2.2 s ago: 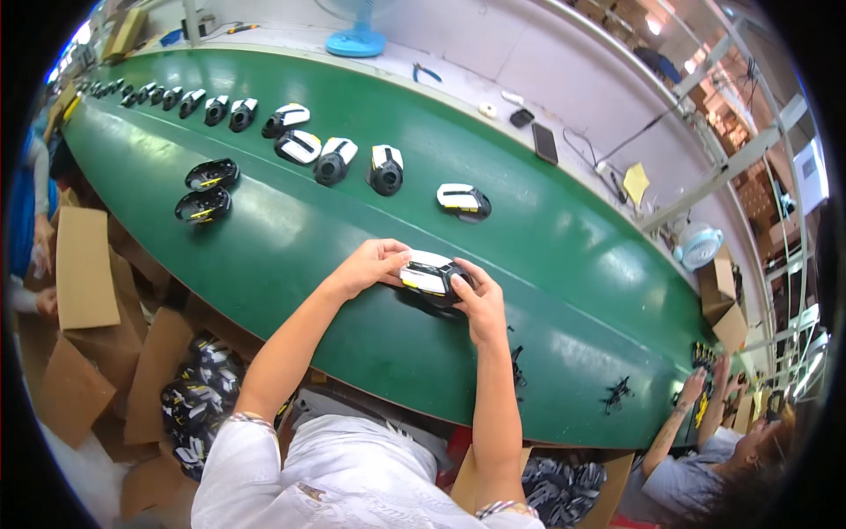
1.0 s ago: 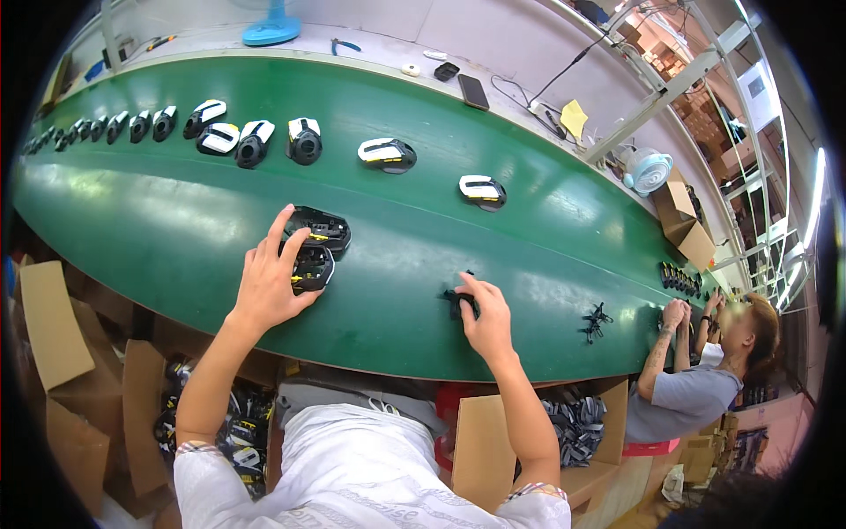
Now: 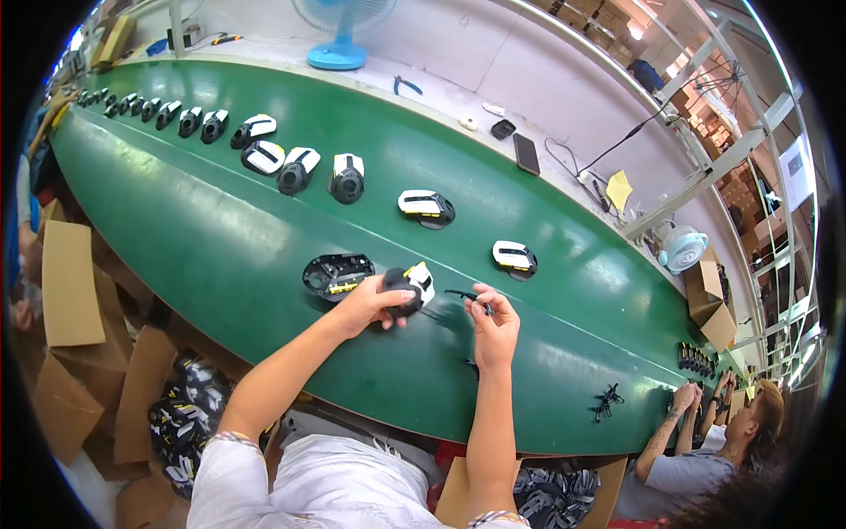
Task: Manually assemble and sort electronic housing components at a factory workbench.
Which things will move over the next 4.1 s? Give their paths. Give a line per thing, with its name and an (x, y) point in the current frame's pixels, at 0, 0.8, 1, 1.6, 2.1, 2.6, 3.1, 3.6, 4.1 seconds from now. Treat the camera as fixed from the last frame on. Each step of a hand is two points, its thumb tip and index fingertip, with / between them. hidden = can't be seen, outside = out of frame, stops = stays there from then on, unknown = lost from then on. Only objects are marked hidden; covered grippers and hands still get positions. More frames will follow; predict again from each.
black and white mouse shell: (407, 288) (407, 306) (429, 295) (427, 276) (419, 316) (442, 293) (439, 298) (442, 303) (439, 307)
black plastic insert strip: (469, 298) (434, 298) (458, 291) (482, 287) (456, 300) (441, 298) (443, 302) (443, 307) (442, 313)
left hand: (413, 295)/(417, 288) (420, 284)/(424, 291) (427, 295)/(435, 282) (414, 285)/(423, 280) (419, 286)/(424, 287) (417, 289)/(420, 277) (419, 295)/(425, 283) (423, 307)/(427, 290) (428, 312)/(425, 297)
right hand: (474, 301)/(479, 293) (440, 313)/(445, 304) (449, 309)/(469, 311) (488, 299)/(494, 285) (461, 313)/(466, 299) (454, 309)/(468, 292) (458, 308)/(466, 291) (454, 313)/(468, 292) (447, 317)/(463, 284)

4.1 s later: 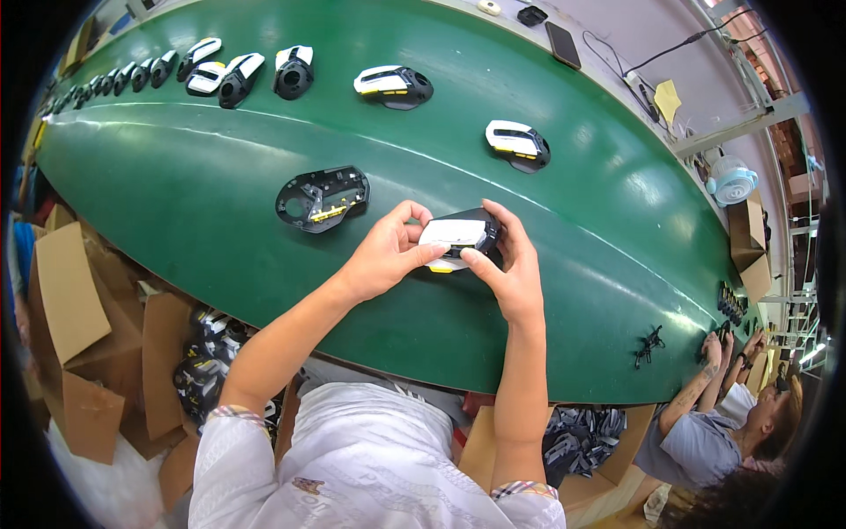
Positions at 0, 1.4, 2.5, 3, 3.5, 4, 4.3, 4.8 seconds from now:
black and white mouse shell: (459, 241) (463, 239) (579, 180) (556, 161) stops
black and white mouse shell: (322, 198) (322, 198) (346, 180) (416, 185) (415, 202) (445, 217) (452, 204) (418, 190)
black plastic insert strip: (515, 308) (515, 308) (515, 308) (511, 295) (506, 225) (446, 271) stops
left hand: (444, 247)/(439, 224) (432, 237)/(438, 224) (340, 230)/(334, 188) (407, 199)/(405, 190) (413, 169)/(428, 187) (432, 216)/(445, 179) (444, 210)/(424, 159) (418, 163)/(399, 152)
right hand: (469, 253)/(490, 205) (473, 261)/(486, 212) (597, 181)/(605, 174) (517, 305)/(524, 286) (507, 220)/(505, 197) (477, 183)/(470, 183) (487, 231)/(491, 210) (433, 283)/(430, 254)

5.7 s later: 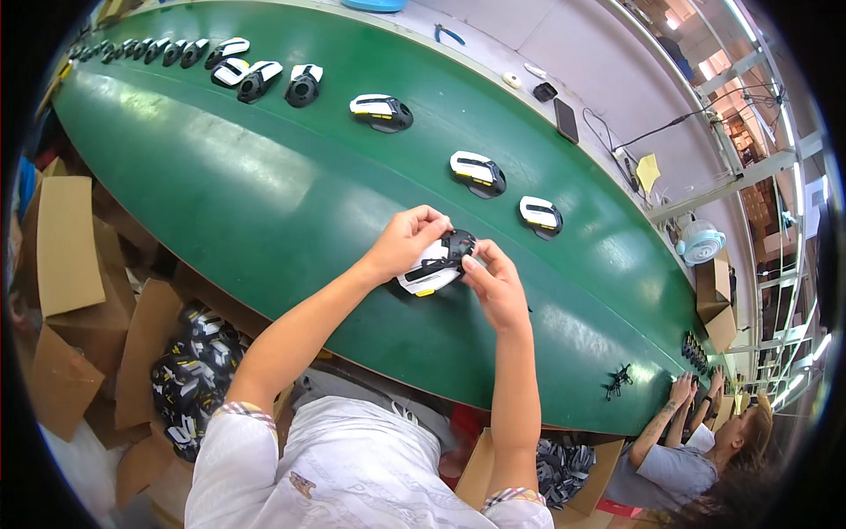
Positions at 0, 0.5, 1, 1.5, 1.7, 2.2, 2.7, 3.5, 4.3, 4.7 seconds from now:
black and white mouse shell: (435, 263) (470, 236) (464, 242) (474, 250) (474, 250) (470, 256) (481, 268) stops
black plastic insert strip: (463, 247) (510, 243) (507, 250) (494, 249) (493, 248) (491, 257) (495, 270) (492, 276) stops
left hand: (448, 230)/(448, 226) (444, 233)/(452, 234) (446, 251)/(448, 240) (454, 264)/(459, 248) (456, 264)/(461, 248) (466, 260)/(454, 257) (474, 267)/(461, 261) (473, 270)/(477, 255) stops
right hand: (474, 259)/(477, 255) (514, 248)/(513, 243) (508, 258)/(508, 259) (499, 261)/(497, 262) (499, 260)/(497, 263) (490, 267)/(495, 269) (483, 274)/(502, 248) (490, 280)/(498, 255) (491, 282)/(492, 265) (487, 286)/(494, 262)

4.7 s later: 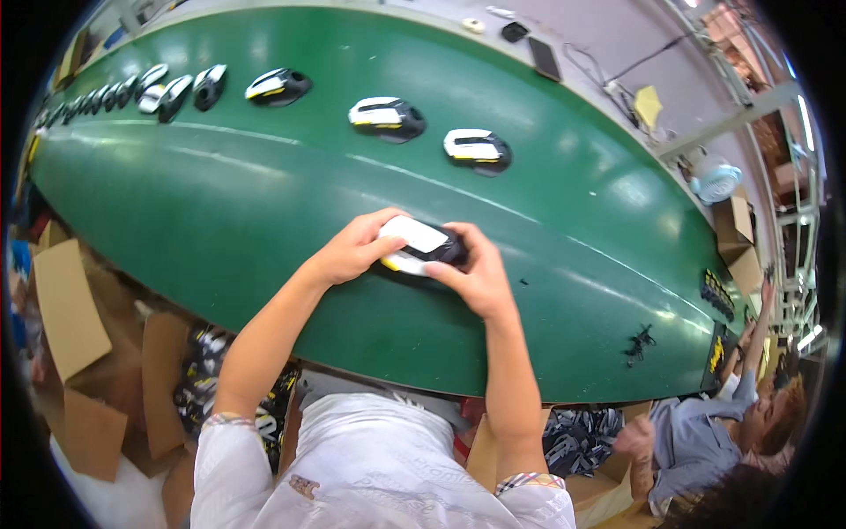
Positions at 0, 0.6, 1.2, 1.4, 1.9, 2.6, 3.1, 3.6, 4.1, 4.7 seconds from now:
black and white mouse shell: (420, 247) (399, 246) hidden hidden hidden (546, 210) stops
black plastic insert strip: (418, 254) (397, 246) hidden hidden hidden hidden hidden hidden hidden hidden
large open cardboard box: (85, 364) (85, 364) (85, 364) (76, 378) (79, 370) (98, 392) (80, 377) stops
left hand: (404, 243)/(415, 227) (387, 235)/(405, 229) (88, 418)/(86, 417) (82, 405)/(65, 408) (97, 375)/(73, 382) (89, 401)/(66, 410) (298, 331)/(292, 316) (305, 294)/(296, 283) (338, 260)/(334, 249) (246, 321)/(245, 310)
right hand: (430, 262)/(440, 230) (414, 274)/(429, 230) (507, 162)/(522, 143) (471, 166)/(490, 141) (203, 313)/(180, 294) (195, 309)/(173, 304) (177, 306)/(152, 273) (153, 267)/(138, 245) (145, 282)/(136, 258) (153, 270)/(144, 251)

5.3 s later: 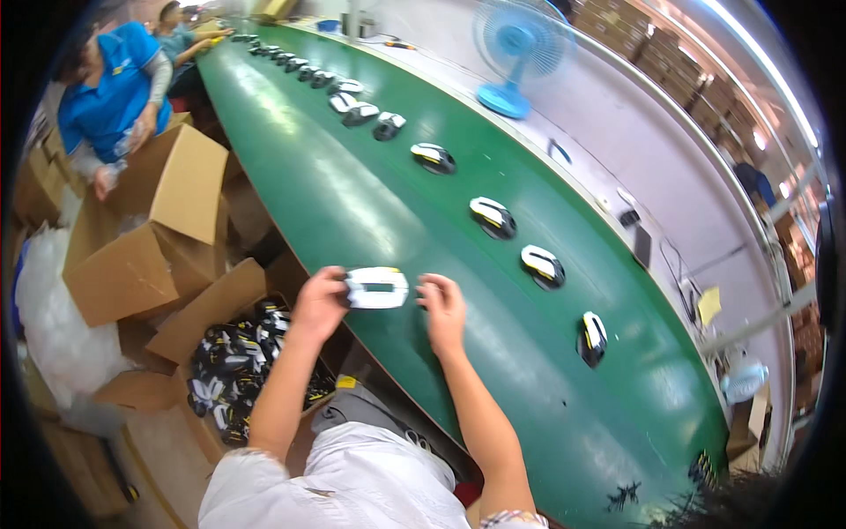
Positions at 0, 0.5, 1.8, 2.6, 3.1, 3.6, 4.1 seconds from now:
black and white mouse shell: (374, 288) (454, 295) stops
large open cardboard box: (143, 225) (143, 225) (143, 225) (160, 220) (163, 219) (157, 249) (162, 221)
left hand: (344, 292)/(346, 276) (427, 313)/(424, 305) (170, 241)/(170, 245) (146, 265)/(147, 280) (149, 255)/(150, 273) (141, 228)/(144, 230) (172, 196)/(171, 201)
right hand: (432, 287)/(429, 278) (457, 298)/(469, 281) (306, 209)/(309, 204) (333, 222)/(330, 218) (339, 229)/(335, 223) (335, 226)/(336, 224) (336, 454)/(339, 452)

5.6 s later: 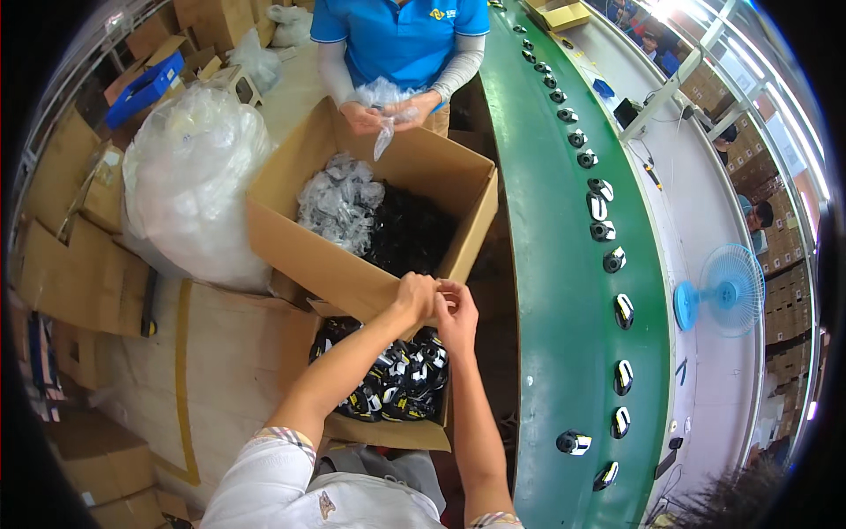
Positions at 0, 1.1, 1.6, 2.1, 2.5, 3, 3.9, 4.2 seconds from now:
large open cardboard box: (373, 212) (393, 233) stops
bunch of black plastic parts: (407, 238) (404, 271) (397, 279) (401, 281) (381, 274) (396, 295) (384, 326) (377, 330)
left hand: (440, 298)/(431, 297) (404, 328)/(391, 334) (382, 287)/(358, 291) (380, 270)/(362, 289) (360, 265)/(357, 280) (371, 294)/(360, 284) (365, 300)/(354, 293) (372, 297)/(355, 296)
right hand: (442, 296)/(446, 286) (422, 261)/(451, 255) (426, 251)/(449, 252) (417, 261)/(440, 264) (394, 268)/(413, 274) (414, 279)/(437, 260) (401, 295)/(409, 302) (395, 299)/(404, 302)

